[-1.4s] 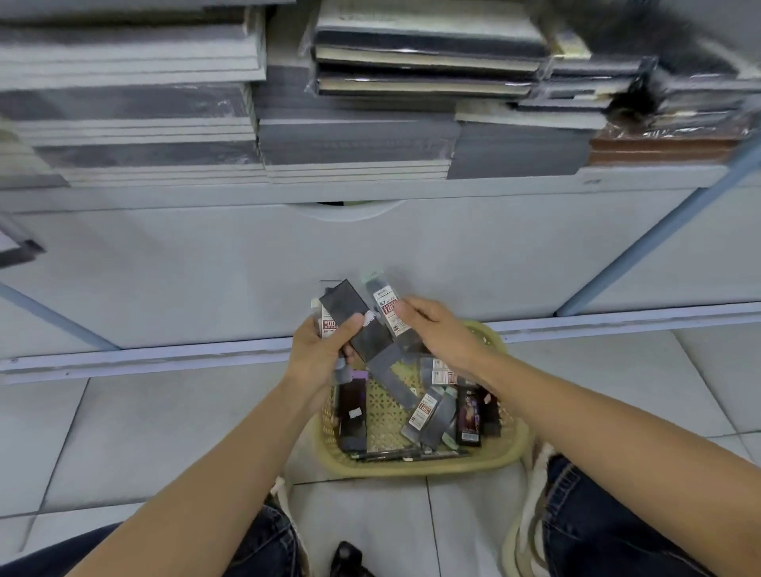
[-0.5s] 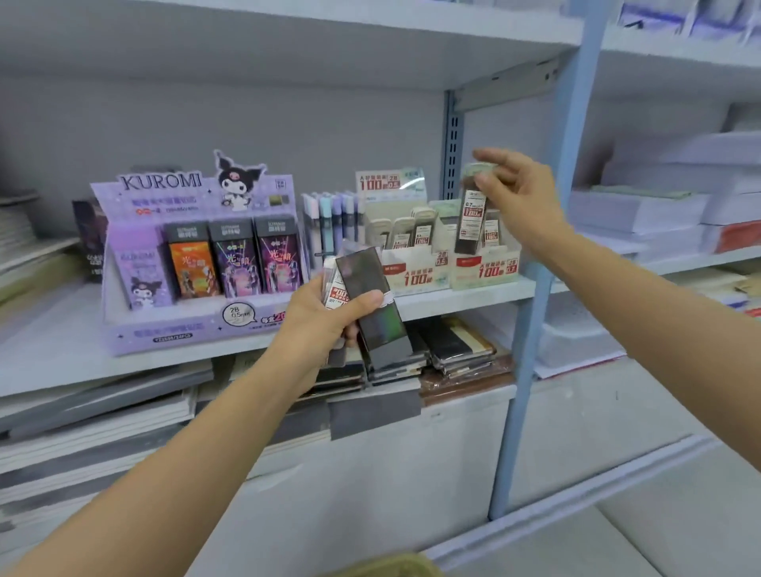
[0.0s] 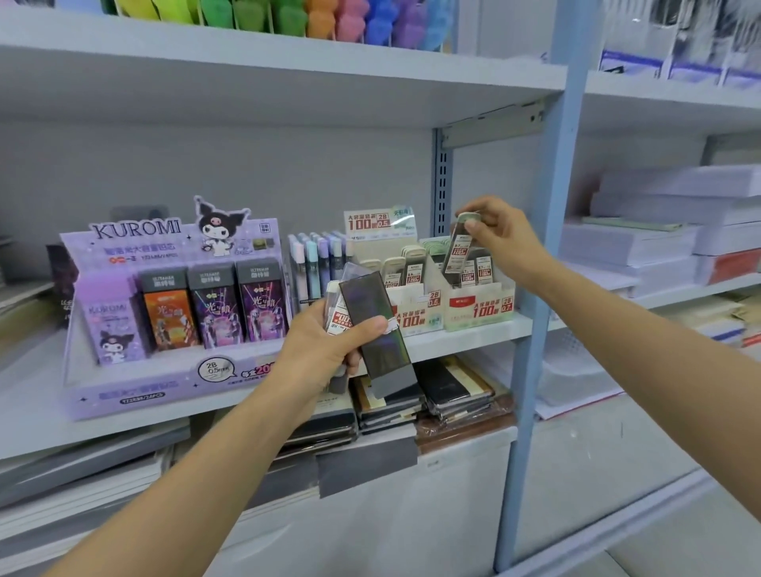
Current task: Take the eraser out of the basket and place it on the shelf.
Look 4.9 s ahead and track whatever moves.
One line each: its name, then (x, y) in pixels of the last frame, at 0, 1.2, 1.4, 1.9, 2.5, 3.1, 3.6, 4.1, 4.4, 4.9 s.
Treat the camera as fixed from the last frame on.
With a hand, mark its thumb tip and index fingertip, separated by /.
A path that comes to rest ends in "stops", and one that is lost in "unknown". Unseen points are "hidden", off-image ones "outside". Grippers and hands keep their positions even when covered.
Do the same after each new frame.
green-capped lead refill case: (460, 246) (465, 267) stops
black and gold Ultraman case: (378, 333) (381, 332) (367, 330) (311, 318) (222, 333) (196, 289) (158, 315) (159, 308) stops
grey-capped lead refill case: (341, 312) (335, 319) (309, 329) (233, 338) (127, 357) (93, 371) (71, 381) (78, 384) (124, 377) (192, 371)
white-capped lead refill case: (332, 303) (319, 316) (292, 327) hidden hidden (54, 367) (32, 381) (32, 389) (69, 402) (136, 376)
left hand: (383, 320)/(368, 309) (378, 328)/(358, 326) (348, 333)/(334, 334) (272, 321)/(274, 330) (170, 359)/(173, 358) (94, 367)/(110, 350) (73, 380)/(88, 359) (74, 385)/(92, 370) (107, 380)/(128, 359) (180, 363)/(190, 352)
right hand: (468, 223)/(458, 216) (377, 295)/(369, 279) (370, 291)/(360, 265) (329, 334)/(316, 340) (224, 289)/(218, 276) (225, 270)/(218, 255) (170, 283)/(166, 268) (169, 291)/(164, 257) (140, 328)/(134, 317) (217, 403)/(225, 388)

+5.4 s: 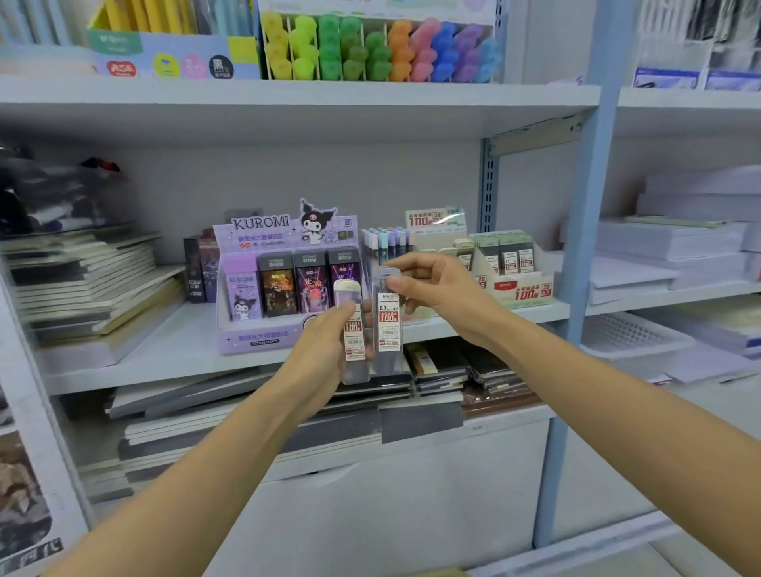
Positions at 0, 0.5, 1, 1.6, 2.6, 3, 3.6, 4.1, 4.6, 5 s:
grey-capped lead refill case: (388, 321) (449, 337) (537, 225) (505, 262) hidden hidden hidden hidden hidden hidden
white-capped lead refill case: (352, 331) (438, 337) (529, 225) hidden hidden hidden hidden hidden hidden hidden
left hand: (354, 300)/(385, 303) (464, 313)/(465, 318) (457, 325)/(458, 273) (450, 335)/(449, 281) outside outside outside outside outside outside
right hand: (387, 282)/(380, 271) (446, 302)/(432, 289) (558, 205)/(552, 197) (501, 250)/(498, 242) outside outside outside outside outside outside

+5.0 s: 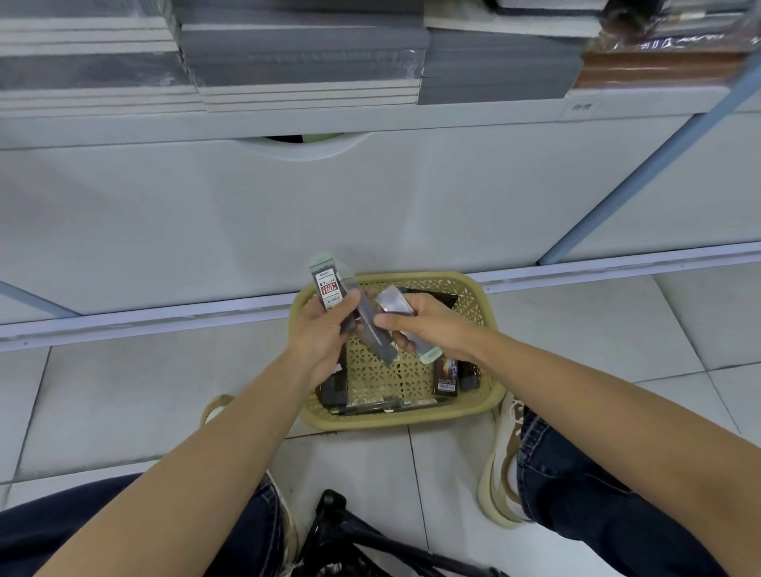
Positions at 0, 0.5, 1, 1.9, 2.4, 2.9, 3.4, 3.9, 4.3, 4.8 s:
green-capped lead refill case: (409, 324) (407, 304) (408, 317) (467, 157) outside hidden outside hidden hidden hidden
pair of green-capped lead refill cases: (338, 295) (359, 291) (337, 284) (384, 177) outside hidden outside hidden hidden hidden
left hand: (359, 293)/(365, 291) (351, 283)/(372, 282) (350, 283)/(352, 293) (409, 174)/(416, 180) outside unknown
right hand: (374, 322)/(378, 326) (371, 307)/(371, 309) (394, 302)/(385, 308) (495, 129)/(491, 111) unknown

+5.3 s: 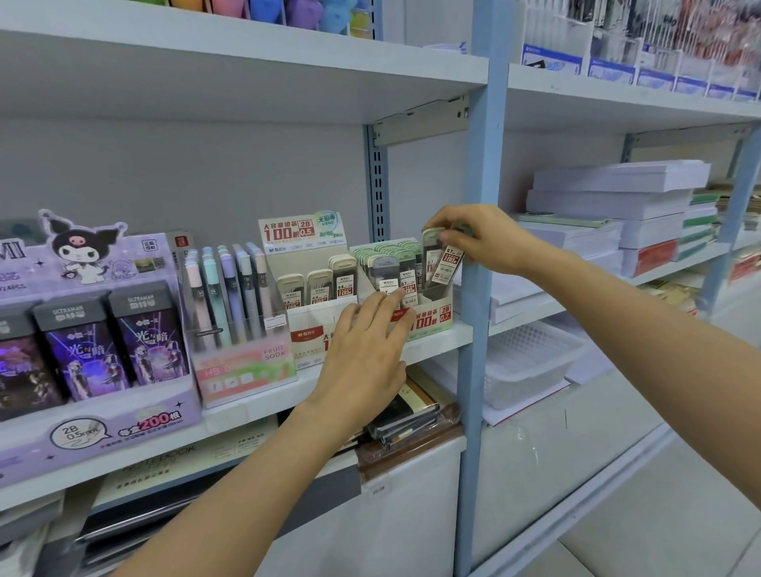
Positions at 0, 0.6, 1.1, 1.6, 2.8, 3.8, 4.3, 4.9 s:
pair of green-capped lead refill cases: (442, 264) (437, 265) (432, 277) hidden hidden hidden hidden hidden
left hand: (404, 352)/(413, 299) (405, 353)/(414, 300) (398, 365)/(410, 317) outside outside outside outside outside
right hand: (441, 232)/(428, 231) (430, 228)/(423, 229) (430, 268)/(426, 241) outside outside outside outside outside

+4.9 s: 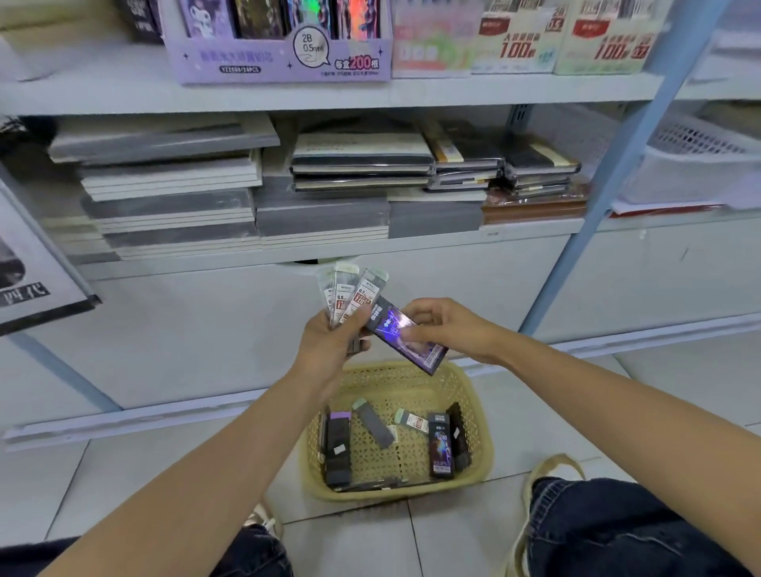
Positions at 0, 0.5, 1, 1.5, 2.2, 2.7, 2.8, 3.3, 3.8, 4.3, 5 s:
purple holographic Ultraman case: (404, 334) (356, 183) outside outside outside stops
white-capped lead refill case: (344, 294) (242, 118) outside outside outside (421, 3) outside outside outside stops
green-capped lead refill case: (329, 295) (216, 120) outside outside outside outside outside outside outside outside outside
green-capped lead refill case: (364, 297) (276, 127) outside outside (272, 39) (479, 51) (515, 43) outside outside outside outside
left hand: (368, 308)/(369, 307) (276, 132)/(288, 146) outside (157, 10)/outside (250, 1)/(282, 25) (421, 3)/(430, 16) outside/(456, 16) outside outside outside (588, 15)/outside
right hand: (400, 332)/(394, 324) (363, 161)/(358, 136) outside outside outside outside outside outside outside outside outside

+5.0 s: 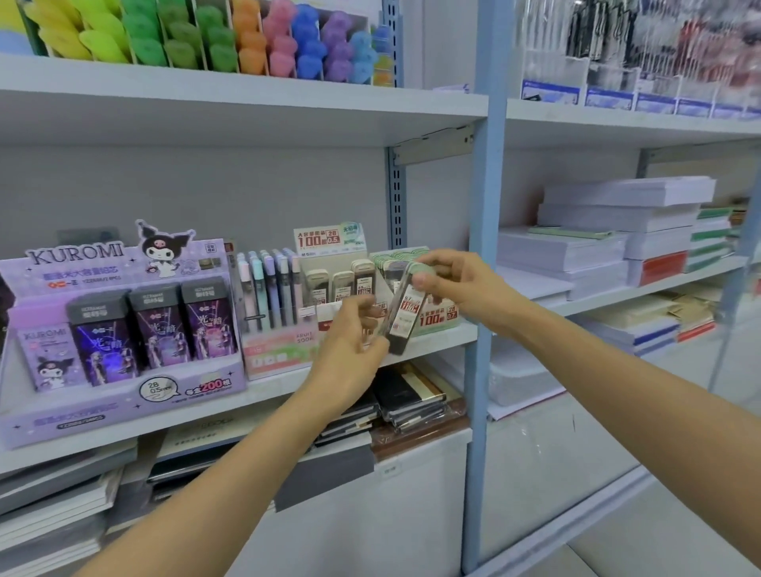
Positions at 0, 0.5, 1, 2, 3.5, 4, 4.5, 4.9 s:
green-capped lead refill case: (400, 308) (425, 259) (427, 269) (428, 282) hidden hidden hidden hidden
green-capped lead refill case: (408, 309) (431, 260) (432, 270) (430, 284) hidden hidden hidden hidden
left hand: (388, 330)/(381, 296) (375, 342)/(383, 287) (390, 344)/(397, 284) (389, 344)/(396, 286) outside outside outside outside
right hand: (413, 278)/(404, 273) (441, 232)/(433, 228) (438, 245)/(431, 242) (426, 263)/(418, 255) outside outside outside outside

